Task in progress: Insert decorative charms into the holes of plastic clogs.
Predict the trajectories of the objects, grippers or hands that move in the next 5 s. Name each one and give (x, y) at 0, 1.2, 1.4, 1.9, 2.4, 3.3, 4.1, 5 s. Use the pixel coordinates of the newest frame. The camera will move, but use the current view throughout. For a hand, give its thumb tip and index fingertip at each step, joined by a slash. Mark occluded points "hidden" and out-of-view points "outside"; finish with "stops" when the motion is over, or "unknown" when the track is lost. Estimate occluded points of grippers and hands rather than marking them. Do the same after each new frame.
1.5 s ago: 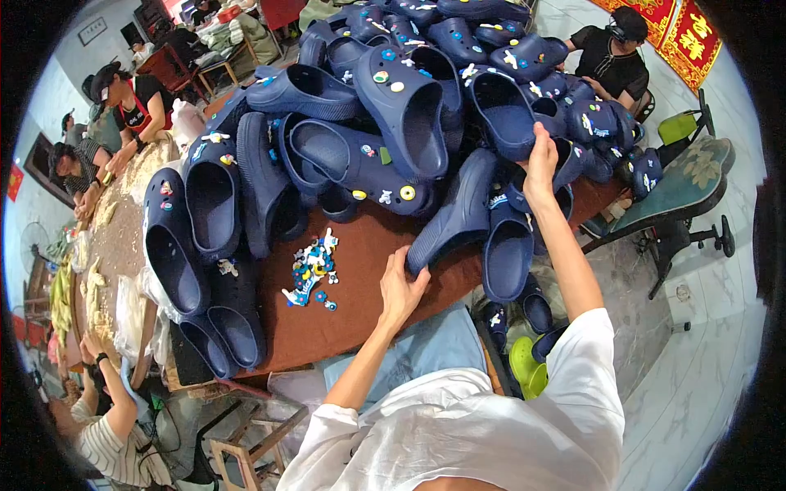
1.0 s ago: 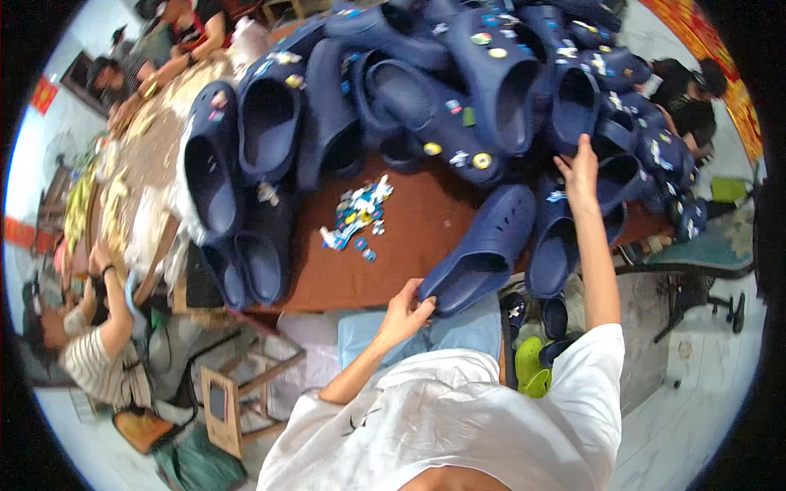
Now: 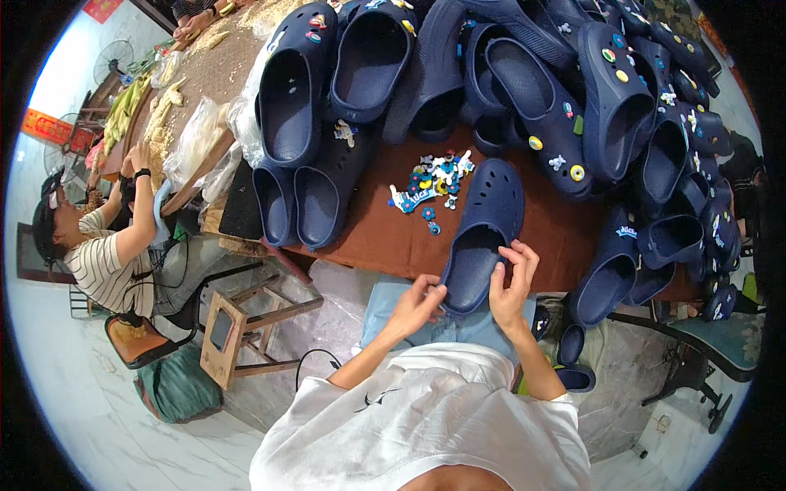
navy clog: (483, 236) (490, 210) (490, 210) (486, 218) (485, 225) (489, 221) (487, 227) (476, 236)
small round pink and teal charm: hidden (504, 257) (507, 253) (520, 228) (515, 227) (514, 226) (513, 232) (508, 227)
left hand: (442, 290)/(439, 284) (492, 248)/(493, 242) (494, 248)/(495, 240) (496, 250)/(494, 233) (499, 231)/(501, 228) (498, 228)/(490, 244) (493, 242)/(491, 252) (417, 234)/(415, 224)
right hand: (499, 265)/(503, 251) (494, 258)/(504, 245) (499, 254)/(503, 246) (522, 225)/(518, 223) (514, 223)/(513, 223) (514, 232)/(514, 223) (514, 239)/(515, 230) (516, 248)/(519, 235)

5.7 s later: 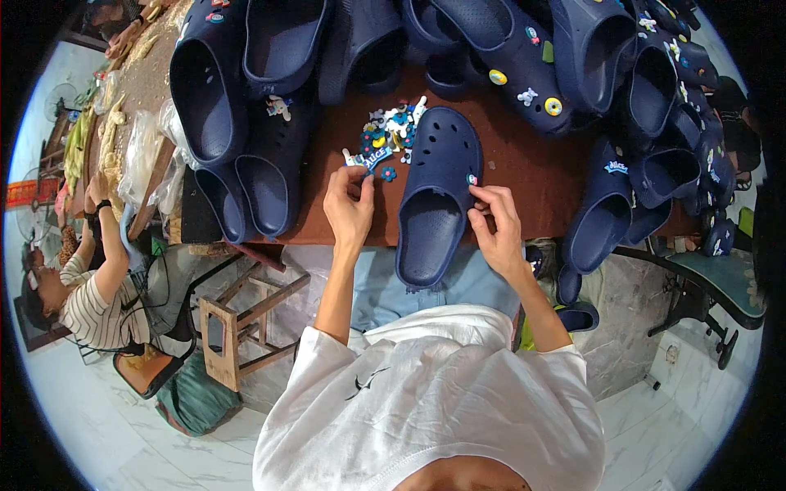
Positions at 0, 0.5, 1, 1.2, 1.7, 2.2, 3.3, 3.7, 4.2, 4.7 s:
blue flower charm: hidden (471, 174) (480, 165) (476, 165) (483, 166) (499, 166) stops
left hand: (368, 180)/(361, 173) (459, 181)/(461, 169) (461, 212)/(450, 196) (466, 194)/(462, 183) (458, 194)/(458, 192) (459, 194)/(460, 188) (456, 195)/(457, 193) (454, 195)/(451, 214) (449, 198)/(447, 222) (464, 199)/(460, 196)
right hand: (473, 210)/(475, 192) (476, 179)/(472, 171) (486, 165)/(483, 161) (480, 166)/(477, 160) (485, 165)/(483, 160) (466, 190)/(470, 174) (473, 197)/(471, 186) (468, 193)/(466, 185) (463, 193)/(466, 187) (501, 179)/(499, 169)

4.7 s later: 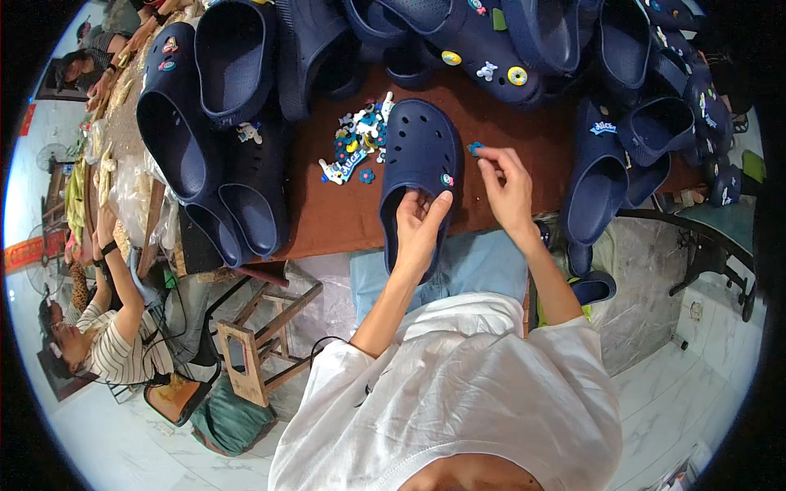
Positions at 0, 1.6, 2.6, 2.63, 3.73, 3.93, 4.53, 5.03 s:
blue flower charm: (475, 149) (449, 158) stops
blue Alice banner charm: (351, 161) (351, 161) (351, 161) (351, 161) (358, 159) (358, 163) (432, 149) (425, 118)
left hand: (445, 189)/(443, 186) (439, 185)/(427, 208) (446, 206)/(446, 188) (439, 211)/(439, 194) (360, 167)/(350, 157) (360, 170)/(351, 161) (433, 159)/(428, 139) (444, 203)/(434, 191)
right hand: (483, 161)/(480, 151) (452, 158)/(459, 146) (461, 166)/(462, 152) (463, 167)/(464, 154) (474, 175)/(470, 168) (473, 175)/(470, 169) (441, 144)/(443, 135) (437, 116)/(443, 114)

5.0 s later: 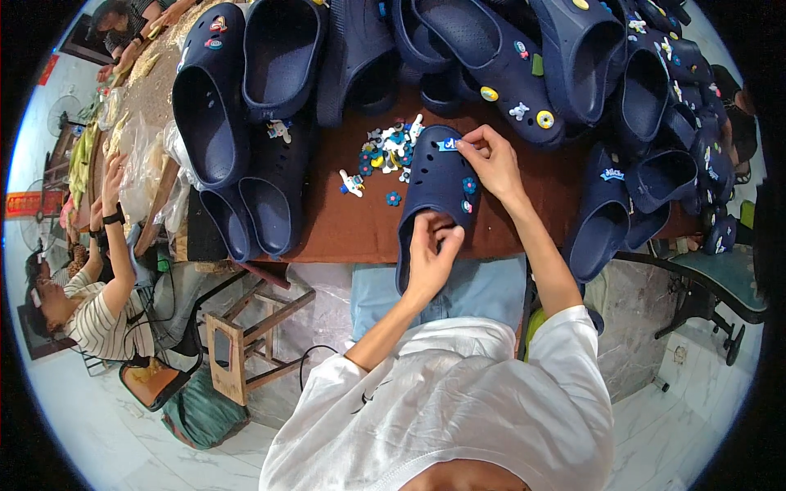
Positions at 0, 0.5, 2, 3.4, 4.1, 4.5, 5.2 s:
white cartoon character charm: (351, 183) (351, 183) (351, 183) (402, 171) (426, 165) (427, 169) (427, 171)
left hand: (458, 228)/(449, 216) (451, 190)/(453, 178) (443, 259)/(445, 234) (402, 180)/(399, 165) (422, 162)/(420, 157) (422, 162)/(420, 159) (428, 167)/(421, 159)
right hand: (460, 145)/(465, 144) (452, 144)/(457, 135) (450, 145)/(454, 137) (479, 176)/(479, 167) (455, 213)/(465, 189) (449, 222)/(456, 187) (449, 219)/(456, 187)

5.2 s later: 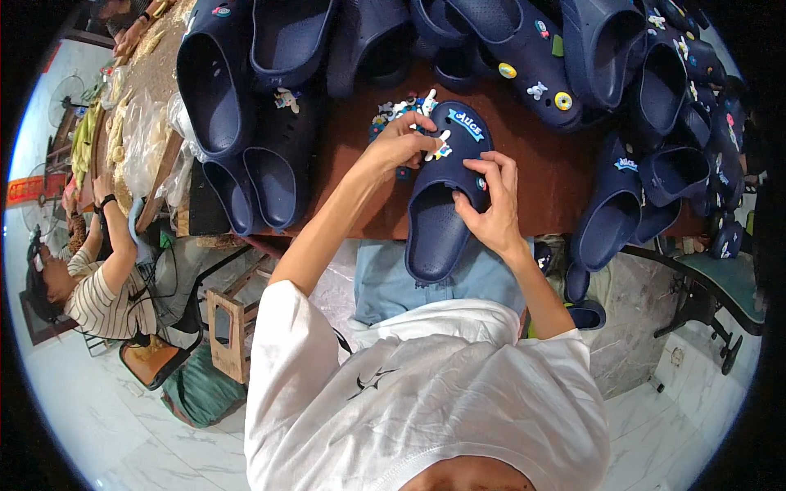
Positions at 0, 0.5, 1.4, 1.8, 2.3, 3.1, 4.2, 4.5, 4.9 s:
navy clog: (448, 190) (445, 193) (449, 184) (447, 182) (441, 200) (436, 191) (623, 224) (612, 212) (616, 203)
small round pink and teal charm: (481, 184) (481, 184) (481, 184) (476, 202) (469, 224) (456, 210) (640, 227) (616, 209) (623, 178)
blue flower charm: (483, 163) (483, 163) (483, 163) (483, 168) (475, 199) (459, 184) (592, 187) (622, 189) (629, 166)
blue Alice banner charm: (465, 124) (465, 124) (465, 124) (467, 129) (463, 156) (435, 142) (646, 181) (611, 135) (612, 127)
white cartoon character charm: (440, 146) (439, 146) (437, 147) (439, 150) (430, 186) (408, 176) (640, 194) (605, 150) (609, 138)
left hand: (440, 143)/(433, 134) (431, 153)/(424, 142) (431, 221)/(425, 200) (441, 186)/(453, 176) (441, 212)/(447, 192) (422, 208)/(433, 182) (502, 243)/(500, 204) (511, 242)/(512, 205) (526, 211)/(531, 211)
right hand: (460, 196)/(469, 164) (464, 202)/(470, 168) (470, 218)/(491, 175) (467, 221)/(480, 185) (484, 190)/(486, 176) (459, 254)/(479, 216) (525, 257)/(538, 236) (525, 264)/(537, 248) (540, 247)/(557, 235)

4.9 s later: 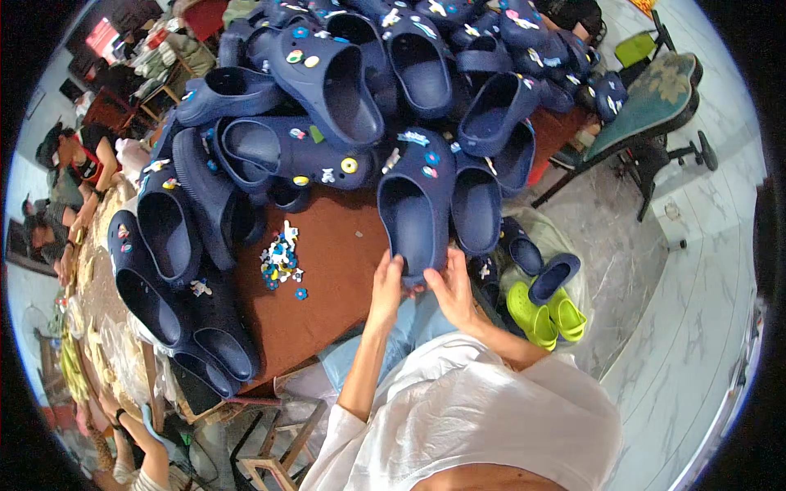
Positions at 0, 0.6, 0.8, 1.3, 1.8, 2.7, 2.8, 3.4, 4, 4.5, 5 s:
navy clog: (416, 203) (418, 170) stops
navy clog: (554, 277) (554, 277) (554, 277) (554, 277) (554, 277) (560, 277) (548, 277) (560, 242) (522, 246) (410, 248) (368, 257)
small round pink and teal charm: (430, 172) (428, 140) stops
blue flower charm: (432, 157) (430, 127) stops
blue Alice banner charm: (414, 137) hidden hidden hidden hidden hidden hidden hidden (421, 114) hidden hidden
white cartoon character charm: (392, 160) (396, 129) stops
left hand: (398, 255)/(407, 251) (406, 224)/(401, 213) (416, 234)/(403, 222) (421, 229)/(400, 215) (416, 237)/(395, 220) (372, 312)/(359, 296) (367, 319)/(355, 303) (377, 317)/(367, 300) (388, 315)/(377, 298) (306, 317)/(292, 303) (314, 293)/(302, 283)
right hand: (426, 271)/(436, 251) (426, 258)/(444, 230) (430, 263)/(444, 237) (434, 256)/(442, 228) (469, 301)/(467, 296) (544, 287)/(540, 292) (532, 291)/(528, 294) (527, 278)/(525, 271) (489, 283)/(475, 286) (460, 309)/(444, 302) (421, 310)/(411, 296)

